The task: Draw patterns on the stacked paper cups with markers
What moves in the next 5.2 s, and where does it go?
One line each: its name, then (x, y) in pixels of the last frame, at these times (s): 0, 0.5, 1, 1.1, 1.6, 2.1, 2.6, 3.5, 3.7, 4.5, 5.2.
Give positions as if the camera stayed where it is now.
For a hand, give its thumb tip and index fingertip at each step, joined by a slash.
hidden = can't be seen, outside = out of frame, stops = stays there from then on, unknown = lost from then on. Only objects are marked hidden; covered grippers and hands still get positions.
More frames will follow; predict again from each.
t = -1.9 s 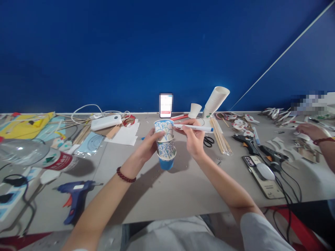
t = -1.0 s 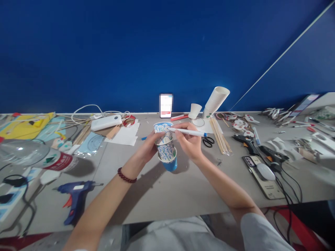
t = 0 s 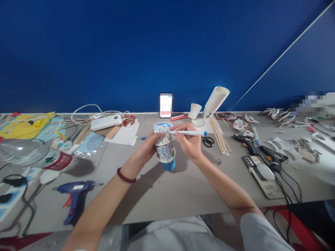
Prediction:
right hand: (176, 131)/(176, 133) (177, 130)/(176, 129) (177, 130)/(177, 132) (178, 130)/(178, 130) (178, 130)/(177, 130) (177, 131)/(176, 131) (177, 131)/(175, 131) (179, 128)/(179, 129) (178, 129)/(178, 129) (180, 127)/(180, 126) (178, 127)/(178, 126)

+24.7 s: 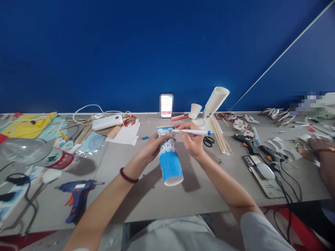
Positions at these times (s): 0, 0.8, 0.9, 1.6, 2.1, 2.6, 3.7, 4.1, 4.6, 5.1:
stacked blue patterned paper cups: (169, 157) (165, 155) (165, 154) (164, 150) stops
white marker with blue end: (192, 132) (192, 131) (191, 131) (192, 128) (186, 131) (184, 131) (187, 130) stops
left hand: (172, 134)/(172, 133) (170, 133)/(173, 133) (171, 135)/(173, 133) (169, 132)/(170, 130) (168, 131)/(168, 128) stops
right hand: (180, 130)/(178, 131) (180, 129)/(179, 129) (179, 130)/(179, 129) (181, 126)/(181, 125) (175, 129)/(175, 128) (174, 131)/(173, 129) (176, 129)/(177, 128) stops

